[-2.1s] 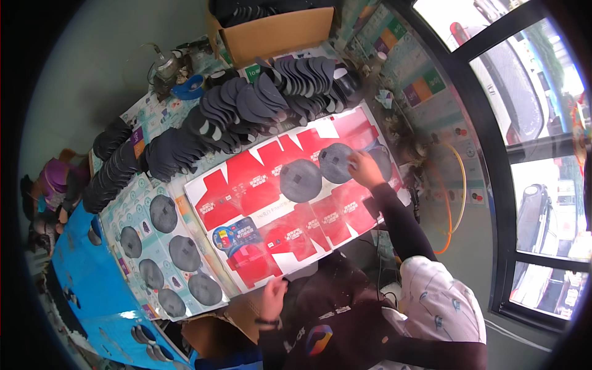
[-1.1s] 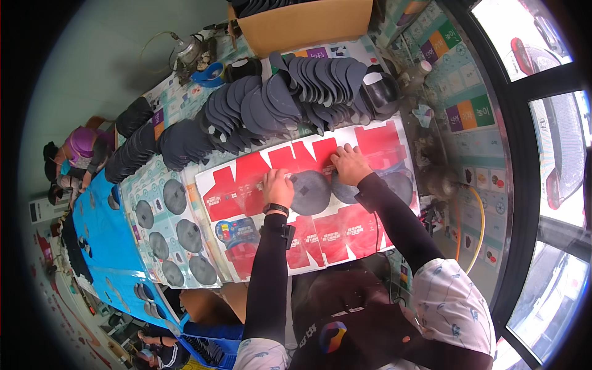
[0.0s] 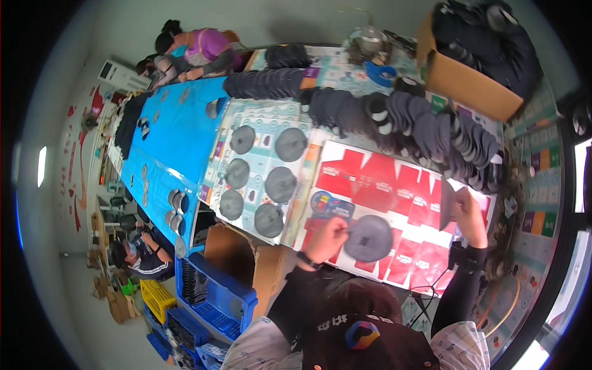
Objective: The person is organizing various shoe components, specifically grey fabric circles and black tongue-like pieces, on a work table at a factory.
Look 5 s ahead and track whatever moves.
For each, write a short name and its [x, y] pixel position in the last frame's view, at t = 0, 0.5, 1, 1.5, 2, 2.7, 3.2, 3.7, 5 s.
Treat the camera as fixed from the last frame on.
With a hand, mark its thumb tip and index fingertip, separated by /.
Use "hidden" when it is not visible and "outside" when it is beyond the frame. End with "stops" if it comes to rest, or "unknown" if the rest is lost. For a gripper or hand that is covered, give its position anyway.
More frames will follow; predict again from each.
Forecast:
grey fabric circle: [368, 239] [243, 224] [264, 195] [260, 188] [260, 188] [226, 185] [191, 156] [195, 145] [195, 145]
grey fabric circle: [447, 203] [266, 151] [265, 159] [270, 154] [270, 154] [217, 151] [180, 145] [185, 138] [185, 138]
pale teal printed sheet: [260, 174] [260, 174] [260, 174] [260, 174] [272, 172] [224, 171] [189, 152] [193, 143] [193, 143]
left hand: [343, 233]/[345, 226] [232, 231]/[232, 222] [256, 211]/[253, 209] [255, 207]/[245, 203] [254, 216]/[254, 219] [233, 220]/[232, 217] [212, 167]/[213, 166] [226, 181]/[233, 176] [271, 256]/[275, 249]
right hand: [454, 203]/[456, 201] [277, 146]/[278, 147] [286, 157]/[284, 151] [302, 164]/[302, 153] [342, 207]/[342, 205] [394, 229]/[394, 226] [368, 248]/[368, 248] [436, 289]/[435, 287] [463, 232]/[465, 227]

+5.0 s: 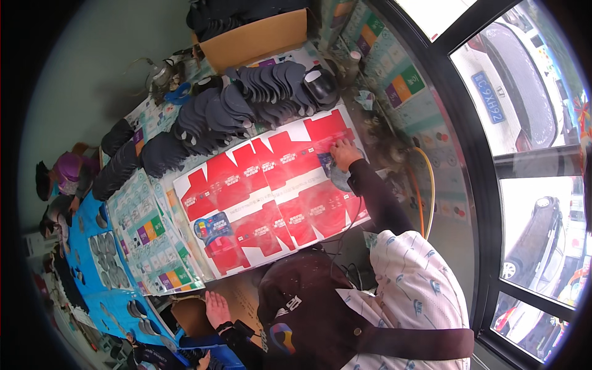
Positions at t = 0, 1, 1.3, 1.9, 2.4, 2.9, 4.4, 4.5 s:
grey fabric circle: [343, 175] [262, 242] [202, 297] [162, 321] [156, 325] [155, 325] [149, 331] [149, 331]
left hand: [207, 299]/[206, 291] [202, 273]/[210, 261] [184, 293]/[194, 278] [163, 331]/[161, 320] [160, 332]/[160, 328] [158, 332]/[157, 330] [152, 337]/[149, 331] [152, 336]/[149, 331]
right hand: [336, 156]/[335, 151] [266, 229]/[263, 225] [189, 284]/[188, 282] [151, 310]/[152, 307] [145, 315]/[146, 312] [147, 314]/[147, 311] [143, 316]/[152, 317] [143, 316]/[152, 317]

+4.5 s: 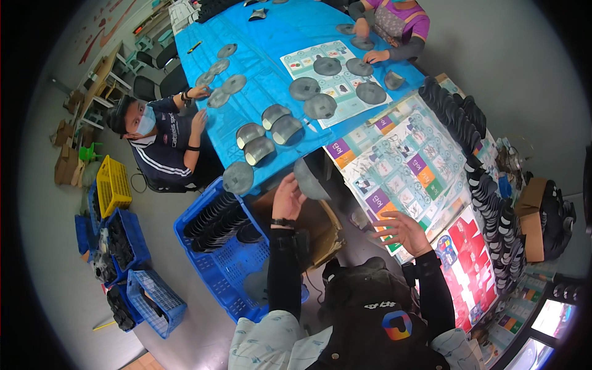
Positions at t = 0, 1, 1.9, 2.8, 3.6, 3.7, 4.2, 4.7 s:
grey fabric circle: [311, 179] [278, 172] [280, 166] [276, 170] stops
left hand: [295, 180]/[297, 172] [265, 181]/[266, 172] [270, 174]/[276, 167] [267, 183]/[267, 180] [264, 186]/[260, 186] [271, 183]/[267, 182] [269, 186]/[267, 186] [267, 201]/[271, 195]
right hand: [402, 213]/[382, 215] [407, 216]/[394, 216] [404, 218]/[392, 218] [410, 225]/[397, 225] [312, 178]/[310, 173] [309, 165]/[304, 160] [297, 158]/[287, 152] [297, 157]/[287, 153]

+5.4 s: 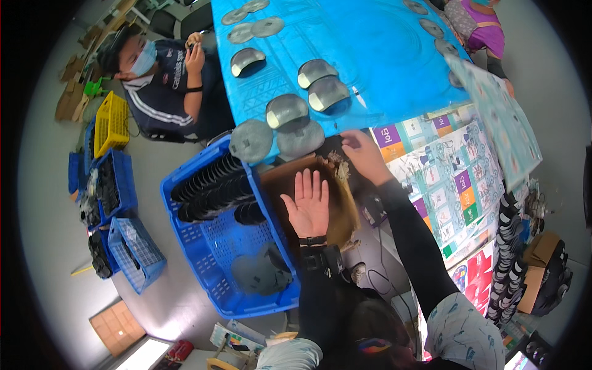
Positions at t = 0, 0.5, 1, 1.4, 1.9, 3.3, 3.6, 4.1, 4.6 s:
left hand: [283, 194]/[298, 174] [350, 363]/[386, 315] outside outside/[431, 368] outside outside outside outside outside
right hand: [345, 146]/[344, 136] [398, 367]/[399, 352] outside outside outside outside outside outside unknown

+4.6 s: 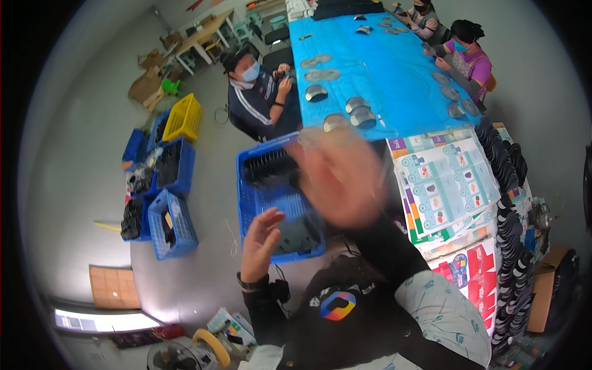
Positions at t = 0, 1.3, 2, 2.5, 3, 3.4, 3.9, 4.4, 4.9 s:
left hand: [280, 226]/[276, 204] [252, 212]/[270, 248] [322, 235]/[324, 239] [339, 236]/[342, 239] [277, 246]/[281, 256] [271, 240]/[276, 247] [279, 236]/[280, 238] [286, 238]/[280, 239] [298, 244]/[285, 242]
right hand: [303, 153]/[313, 151] [396, 250]/[396, 249] [436, 221]/[447, 237] [431, 232]/[431, 237] [443, 231]/[445, 232] [404, 271]/[334, 223] [261, 275]/[207, 234] [245, 304]/[228, 248] [353, 291]/[364, 288]

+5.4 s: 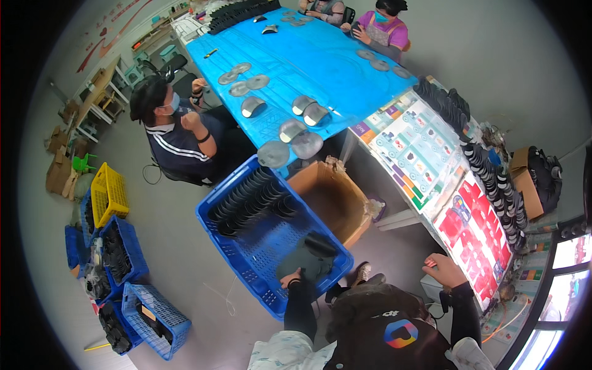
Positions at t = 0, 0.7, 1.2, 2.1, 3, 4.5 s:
stack of dark grey fabric circles: [308, 259] [304, 263] [357, 269] [488, 229] [467, 232] [468, 255]
left hand: [300, 268]/[283, 282] [286, 275]/[277, 273] [314, 277]/[307, 266] [439, 235]/[435, 229] [422, 240]/[412, 233] [454, 249]/[451, 245]
right hand: [425, 270]/[430, 264] [419, 270]/[421, 264] [419, 253]/[414, 243] [468, 224]/[468, 224] [460, 233]/[459, 231] [466, 249]/[467, 252]

